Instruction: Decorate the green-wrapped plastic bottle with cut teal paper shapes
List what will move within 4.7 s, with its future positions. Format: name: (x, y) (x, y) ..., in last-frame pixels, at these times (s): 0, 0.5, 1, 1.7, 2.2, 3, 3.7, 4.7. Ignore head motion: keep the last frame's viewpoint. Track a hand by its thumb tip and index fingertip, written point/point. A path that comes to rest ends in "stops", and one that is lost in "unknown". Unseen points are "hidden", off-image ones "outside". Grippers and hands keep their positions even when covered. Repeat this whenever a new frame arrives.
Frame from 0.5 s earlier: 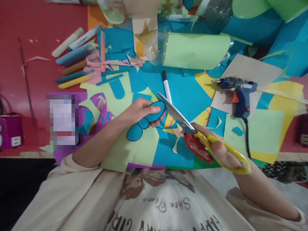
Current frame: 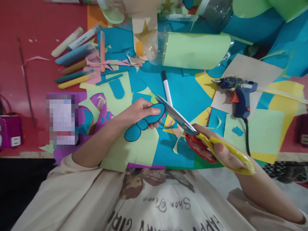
teal paper propeller cutout: (142, 124) (143, 123) (149, 112) (151, 104) (164, 110) (164, 105) stops
scissors with red and yellow handles: (192, 130) (204, 125) (198, 107) stops
blue hot glue gun: (242, 93) (242, 93) (242, 93) (242, 93) (242, 93) (242, 93) (242, 93) (250, 91)
left hand: (161, 113)/(158, 122) (164, 111)/(158, 121) (152, 84)/(162, 95) (140, 77)/(151, 89) (158, 96)/(163, 100) (165, 115)/(167, 92) (164, 112)/(166, 91) (163, 113)/(167, 91)
right hand: (221, 147)/(185, 137) (198, 132)/(196, 128) (194, 118)/(198, 108) (157, 113)/(159, 114) (171, 98)/(166, 96) (175, 97)/(168, 89) (205, 96)/(206, 93) (236, 108)/(248, 107)

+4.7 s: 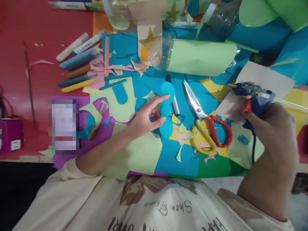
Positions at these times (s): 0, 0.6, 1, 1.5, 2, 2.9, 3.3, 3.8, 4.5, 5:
teal paper propeller cutout: (167, 110) (167, 110) (164, 107) (166, 100) (166, 101) (168, 101) (168, 101) (168, 100) (167, 99) (166, 98)
blue hot glue gun: (256, 99) (283, 95) (239, 103) (215, 99) (214, 104) (204, 110) (204, 110) (204, 110) (206, 108) (209, 107)
left hand: (167, 120)/(171, 97) (167, 120)/(172, 97) (167, 118)/(170, 94) (170, 110)/(170, 87) (169, 112)/(170, 86) (170, 115)/(172, 88) (171, 115)/(172, 88) (170, 115)/(172, 87) (168, 115)/(169, 85) (168, 115)/(167, 84)
right hand: (242, 115)/(254, 115) (252, 114)/(257, 108) (237, 110)/(231, 109) (203, 108)/(203, 108) (195, 114)/(196, 116) (188, 118)/(193, 121) (189, 117)/(194, 125) (189, 116)/(195, 124) (191, 114)/(196, 124) (194, 112)/(198, 123)

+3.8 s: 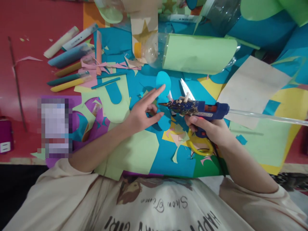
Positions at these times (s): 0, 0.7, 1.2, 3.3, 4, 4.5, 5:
left hand: (166, 116)/(167, 86) (164, 116)/(165, 85) (163, 116)/(162, 84) (164, 116)/(164, 85) (163, 112)/(161, 80) (163, 115)/(164, 83) (163, 117)/(166, 86)
right hand: (185, 117)/(191, 125) (187, 115)/(193, 125) (191, 113)/(194, 124) (186, 120)/(191, 121) stops

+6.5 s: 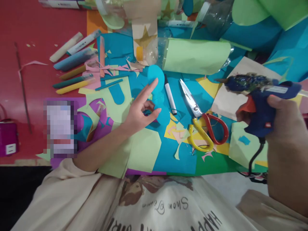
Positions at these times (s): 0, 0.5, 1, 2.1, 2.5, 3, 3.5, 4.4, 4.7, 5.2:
teal paper propeller cutout: (158, 97) (158, 98) (158, 96) (151, 96) (153, 100) (156, 104) (158, 106) (158, 105) (159, 105) (163, 97)
blue hot glue gun: (262, 98) (252, 99) (239, 101) stops
green-wrapped plastic bottle with orange cap: (187, 56) (187, 56) (187, 56) (206, 121) (204, 122) (201, 126) (198, 126) (196, 126) (196, 127) (198, 124)
left hand: (162, 113)/(158, 81) (161, 112)/(159, 81) (160, 110)/(158, 80) (153, 106)/(154, 79) (152, 110)/(158, 84) (151, 116)/(163, 90) (154, 118)/(167, 93) (155, 119)/(169, 96) (156, 119)/(169, 97) (156, 107)/(163, 98)

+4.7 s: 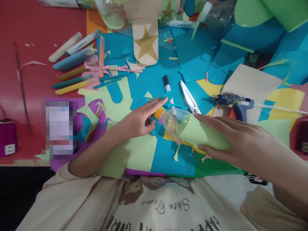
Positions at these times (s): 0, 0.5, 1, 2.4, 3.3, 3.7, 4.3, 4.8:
teal paper propeller cutout: (158, 107) (163, 99) (164, 97) (163, 98) (165, 97) (163, 99) (160, 102) (151, 112)
green-wrapped plastic bottle with orange cap: (195, 130) (198, 127) (196, 126) (194, 129) (197, 128) (195, 128) (191, 131) (186, 134)
left hand: (156, 121)/(169, 99) (155, 110)/(163, 100) (155, 112)/(165, 102) (155, 112)/(165, 100) (150, 109)/(151, 86) (157, 112)/(163, 103) (158, 115)/(164, 102) (160, 129)/(161, 97)
right hand: (202, 139)/(196, 118) (201, 140)/(200, 114) (199, 140)/(199, 114) (196, 142)/(196, 116) (198, 138)/(201, 114) (196, 140)/(197, 116) (193, 143)/(193, 116) (193, 145)/(187, 123)

